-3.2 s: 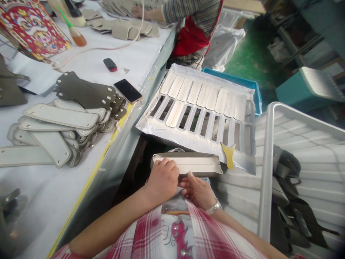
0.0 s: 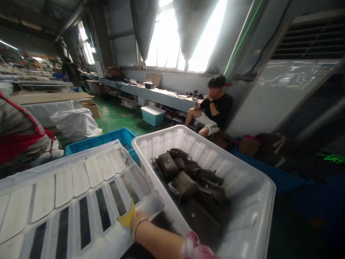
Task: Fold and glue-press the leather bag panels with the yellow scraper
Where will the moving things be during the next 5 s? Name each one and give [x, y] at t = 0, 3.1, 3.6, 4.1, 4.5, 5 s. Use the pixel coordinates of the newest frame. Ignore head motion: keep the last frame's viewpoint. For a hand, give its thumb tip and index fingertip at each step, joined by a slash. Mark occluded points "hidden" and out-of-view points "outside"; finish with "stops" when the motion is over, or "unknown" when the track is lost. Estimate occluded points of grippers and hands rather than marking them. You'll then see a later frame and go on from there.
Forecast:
yellow forked scraper: [128, 217] outside outside outside outside outside
right hand: [120, 244]/[127, 221] outside outside outside outside outside

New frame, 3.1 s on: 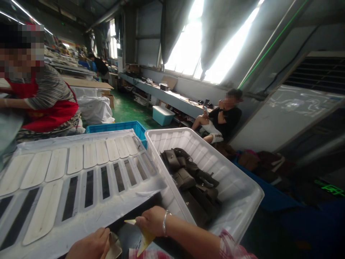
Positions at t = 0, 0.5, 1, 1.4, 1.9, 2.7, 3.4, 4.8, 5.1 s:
olive leather bag with cream base: hidden [112, 244] outside outside outside outside outside outside outside
yellow forked scraper: [143, 235] [135, 226] [133, 219] [124, 221] [117, 217] [117, 226] [134, 216] [131, 239] [127, 238]
right hand: [137, 220]/[145, 227] [130, 212]/[137, 219] [120, 212]/[130, 220] [109, 213]/[122, 217] [94, 222]/[110, 220] [96, 229]/[110, 227] [116, 212]/[130, 218] [121, 243]/[121, 246] [117, 245]/[118, 246]

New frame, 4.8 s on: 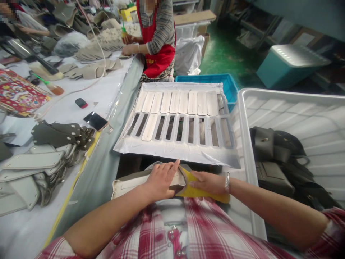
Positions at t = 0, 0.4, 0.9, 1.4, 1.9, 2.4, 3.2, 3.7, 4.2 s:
olive leather bag with cream base: [149, 184] [147, 184] [145, 185] [146, 185] [149, 181] [160, 181] [143, 183] [144, 184] [137, 191]
yellow forked scraper: [197, 188] [194, 184] [192, 190] [189, 194] [194, 186] [191, 199] [197, 169] [200, 153] [211, 173]
left hand: [177, 190]/[179, 161] [176, 189]/[179, 160] [176, 203]/[175, 161] [176, 194]/[175, 163] [180, 196]/[183, 167] [178, 192]/[177, 170] [177, 192]/[176, 167] [178, 193]/[179, 168] [173, 194]/[177, 174]
right hand: [189, 184]/[188, 184] [186, 182]/[186, 183] [184, 184]/[185, 186] [182, 184]/[183, 184] [185, 179]/[183, 182] [196, 189]/[195, 190] unknown

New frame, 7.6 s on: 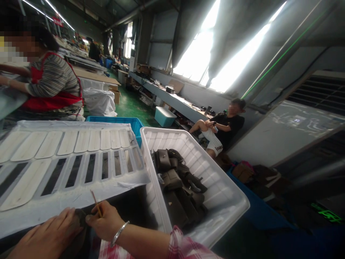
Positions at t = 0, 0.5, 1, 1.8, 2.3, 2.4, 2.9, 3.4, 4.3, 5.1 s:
yellow forked scraper: [98, 209] [95, 222] [35, 239] outside outside outside outside outside outside outside
right hand: [85, 222]/[93, 214] [83, 216]/[92, 227] [24, 234]/[40, 225] outside outside outside outside outside outside outside

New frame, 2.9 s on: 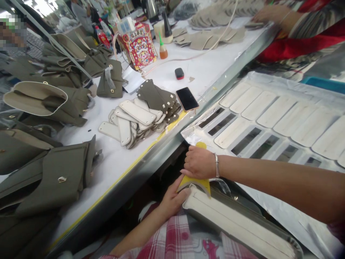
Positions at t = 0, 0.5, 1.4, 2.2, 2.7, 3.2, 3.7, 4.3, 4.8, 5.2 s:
olive leather bag with cream base: [240, 224] [238, 221] [247, 224] [226, 226] [234, 237] [227, 234] [232, 234] [241, 235] [249, 234] [253, 235]
yellow forked scraper: [197, 176] [199, 175] [215, 190] outside outside [164, 227] [166, 224] [172, 224] [184, 229] [198, 250]
left hand: [187, 190]/[186, 175] [184, 179]/[192, 185] [197, 183]/[202, 176] [192, 188]/[198, 184] [185, 197]/[195, 181] [186, 198]/[197, 183] [193, 182]/[206, 188] [198, 185]/[205, 187] [207, 188]/[207, 192] [217, 191]/[206, 192]
right hand: [181, 172]/[191, 170] [182, 170]/[191, 168] [199, 176]/[208, 182] outside [183, 247]/[183, 252] [168, 216]/[163, 227] [169, 215]/[164, 227] [171, 218]/[169, 227] [181, 220]/[182, 242] unknown

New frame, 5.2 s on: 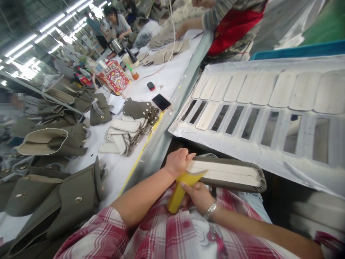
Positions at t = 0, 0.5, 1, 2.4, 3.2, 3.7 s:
olive leather bag with cream base: [224, 173] [214, 179] [210, 182] [202, 179] [201, 178] [203, 182]
yellow forked scraper: [189, 196] [206, 206] [184, 161] [160, 153] [161, 157] [166, 162]
left hand: [194, 155]/[188, 160] [169, 169]/[175, 162] [171, 168]/[175, 160] [170, 170]/[174, 159] [171, 171]/[174, 159] [172, 177]/[173, 159]

